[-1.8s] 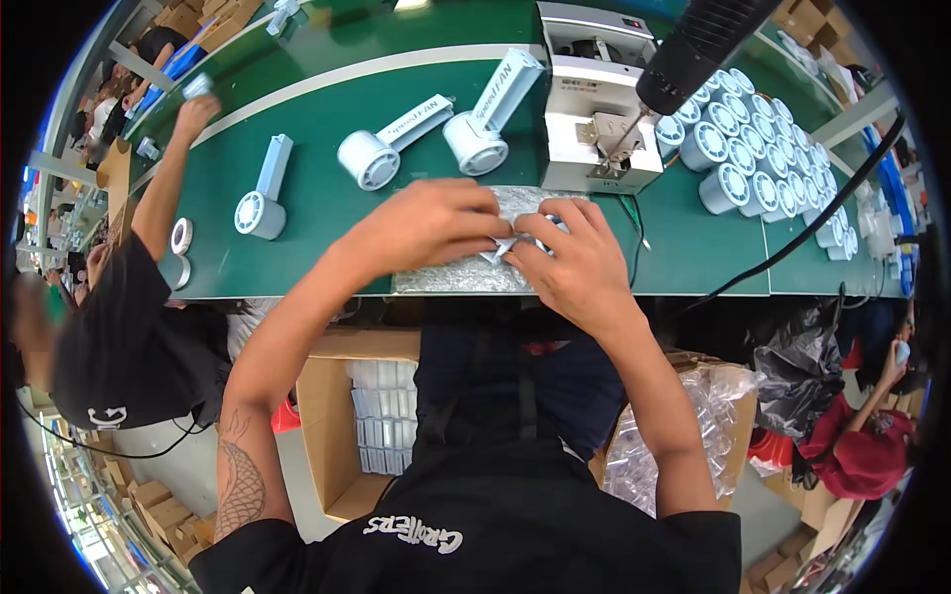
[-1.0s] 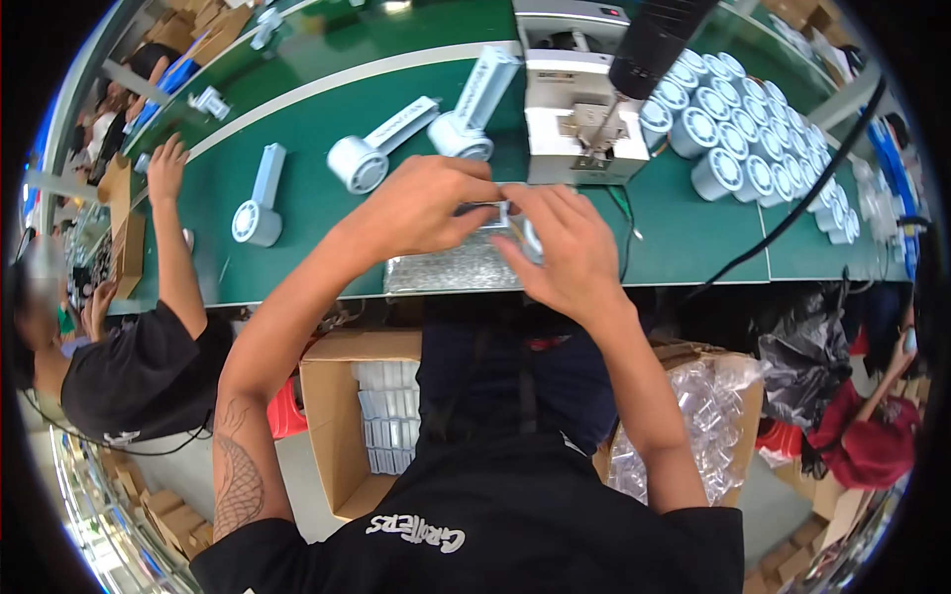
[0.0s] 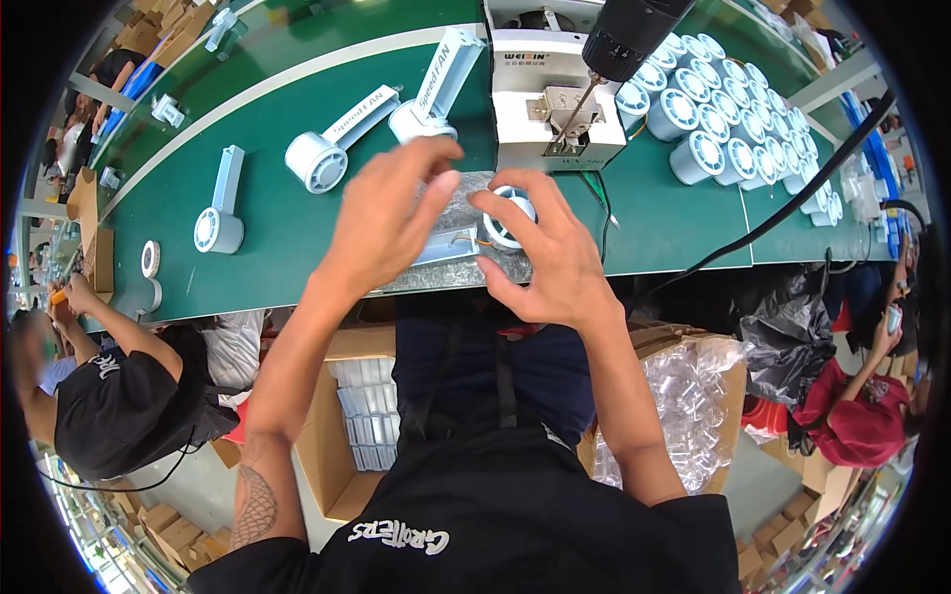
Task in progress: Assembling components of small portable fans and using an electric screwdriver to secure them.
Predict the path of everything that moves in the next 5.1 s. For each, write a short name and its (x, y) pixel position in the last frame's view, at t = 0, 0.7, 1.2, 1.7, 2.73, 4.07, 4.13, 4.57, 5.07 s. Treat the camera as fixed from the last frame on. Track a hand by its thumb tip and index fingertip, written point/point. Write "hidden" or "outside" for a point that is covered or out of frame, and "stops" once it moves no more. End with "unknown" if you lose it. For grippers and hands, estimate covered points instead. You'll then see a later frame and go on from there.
light blue portable fan: (483, 232) (509, 201) (553, 188) (564, 194) (479, 192) (503, 171) stops
black electric screwdriver: (630, 33) (630, 33) (630, 33) (630, 33) (795, 74) (796, 45) (815, 55) (674, 29) (669, 22)
left hand: (456, 198)/(451, 175) (461, 202)/(496, 172) (519, 200)/(537, 121) (550, 240)/(536, 172) (501, 236)/(474, 182) (518, 227)/(491, 167) stops
right hand: (491, 256)/(480, 199) (472, 231)/(538, 180) (549, 204)/(552, 174) (568, 198)/(566, 171) (795, 76)/(795, 61) unknown

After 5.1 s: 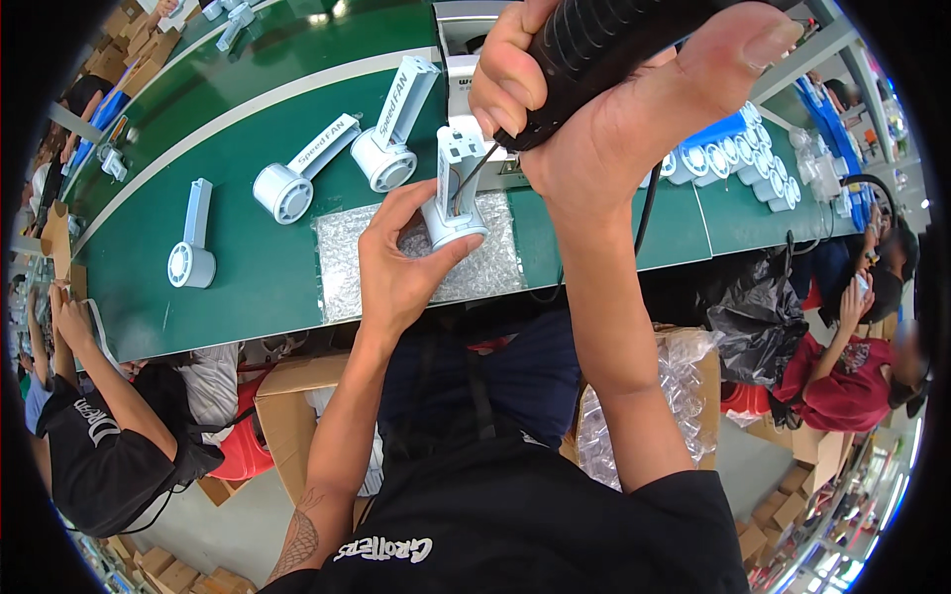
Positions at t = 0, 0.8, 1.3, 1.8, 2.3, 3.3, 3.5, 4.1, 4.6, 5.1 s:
light blue portable fan: (456, 187) (448, 191) (453, 193) (460, 191) (455, 188) (444, 203) (458, 201) stops
black electric screwdriver: (602, 48) (684, 42) (627, 25) (632, 60) (672, 53) (566, 14) (687, 35) (607, 21) (738, 75) (619, 56)
right hand: (847, 142)/(557, 1) (839, 51)/(616, 4) (804, 19)/outside (802, 11)/(517, 31) (794, 95)/(658, 33) (532, 50)/(544, 41) (694, 8)/outside unknown

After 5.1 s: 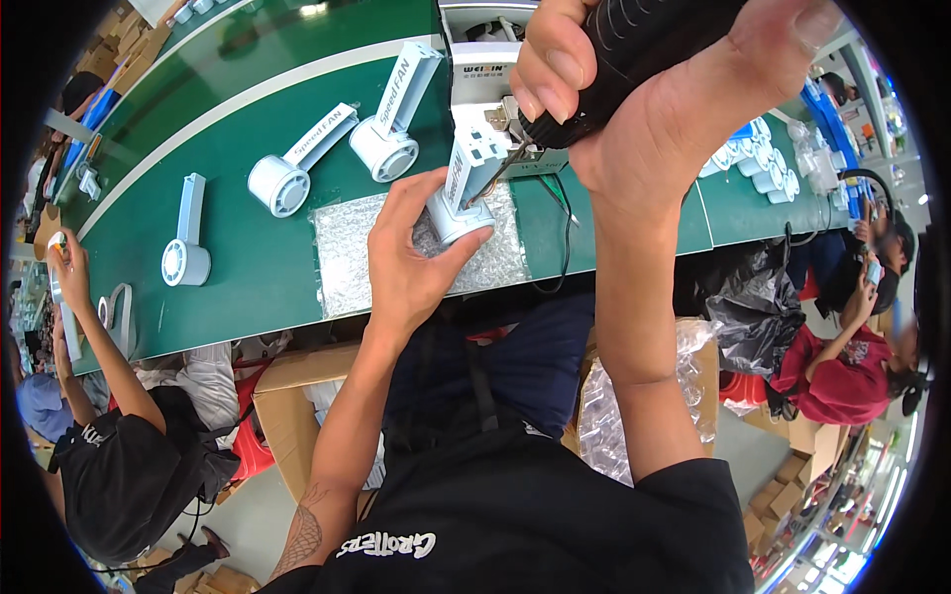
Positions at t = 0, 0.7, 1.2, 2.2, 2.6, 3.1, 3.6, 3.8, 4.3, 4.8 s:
light blue portable fan: (465, 186) (475, 185) (464, 189) (459, 183) (462, 185) (459, 194) (161, 220) stops
black electric screwdriver: (639, 48) (610, 27) (666, 6) (599, 43) (600, 41) (678, 13) (716, 43) (784, 64) (647, 13) (664, 25)
light blue portable fan: (296, 166) (296, 166) (296, 166) (296, 166) (296, 166) (296, 166) (296, 166) (296, 166) (389, 204) (467, 199)
left hand: (483, 233)/(451, 174) (485, 233)/(457, 175) (481, 234)/(452, 180) (480, 234)/(449, 176) (481, 233)/(451, 178) (467, 238)/(441, 179) (156, 205)/(145, 204) (289, 168)/(253, 131) (429, 242)/(394, 180) (490, 253)/(460, 189)

